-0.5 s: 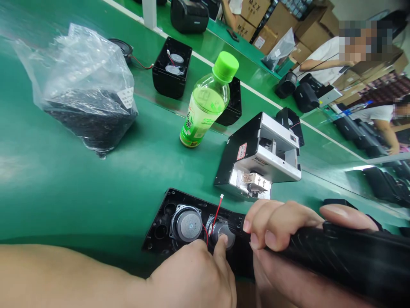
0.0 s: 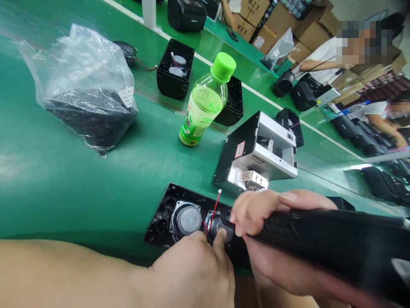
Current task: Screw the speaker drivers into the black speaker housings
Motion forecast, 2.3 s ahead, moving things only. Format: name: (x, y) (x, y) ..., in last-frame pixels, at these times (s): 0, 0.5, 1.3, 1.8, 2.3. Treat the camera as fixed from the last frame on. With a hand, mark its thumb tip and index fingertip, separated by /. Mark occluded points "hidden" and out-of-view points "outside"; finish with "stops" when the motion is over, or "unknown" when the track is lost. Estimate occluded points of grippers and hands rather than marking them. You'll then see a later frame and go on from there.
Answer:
black electric screwdriver: (327, 244) (353, 256) hidden outside hidden
left hand: (219, 268)/(222, 252) (216, 268)/(204, 248) (182, 224)/(194, 216) (180, 225)/(194, 212) (186, 232)/(194, 215)

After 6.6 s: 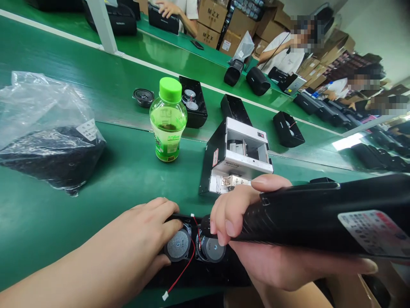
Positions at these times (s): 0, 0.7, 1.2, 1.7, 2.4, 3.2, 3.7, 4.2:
black electric screwdriver: (311, 217) (295, 227) (282, 242) (256, 245) outside outside outside outside
left hand: (162, 254)/(178, 243) (163, 253)/(176, 243) (163, 251)/(177, 237) (163, 251)/(179, 237) (165, 250)/(182, 233) (166, 252)/(173, 235) (172, 255)/(172, 237) (171, 258)/(171, 240)

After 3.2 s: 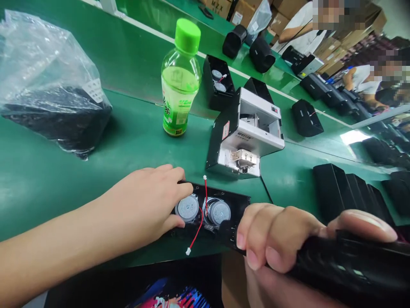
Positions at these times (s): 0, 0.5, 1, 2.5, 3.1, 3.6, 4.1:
black electric screwdriver: (333, 261) (279, 247) (258, 278) hidden outside (358, 135) (273, 155)
black speaker housing with two drivers: (199, 216) (200, 213) (200, 215) (199, 212) (202, 213) (211, 216) (208, 216)
left hand: (174, 218)/(180, 203) (179, 220)/(180, 204) (178, 222)/(178, 206) (174, 214)/(188, 201) (153, 245)/(188, 184) (170, 250)/(197, 191) (172, 252)/(197, 193)
right hand: (323, 242)/(360, 260) (321, 233)/(298, 248) (268, 262)/(251, 268) unknown

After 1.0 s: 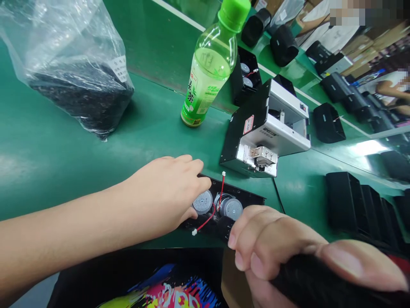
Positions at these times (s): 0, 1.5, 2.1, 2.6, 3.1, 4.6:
black electric screwdriver: (314, 278) hidden outside outside hidden (322, 173)
black speaker housing with two drivers: (213, 208) (211, 205) (215, 205) (225, 210) (223, 209) (218, 206)
left hand: (190, 212)/(192, 197) (187, 204)/(202, 192) (166, 230)/(203, 175) (182, 237)/(212, 183) (185, 240)/(214, 186) (183, 234)/(208, 187)

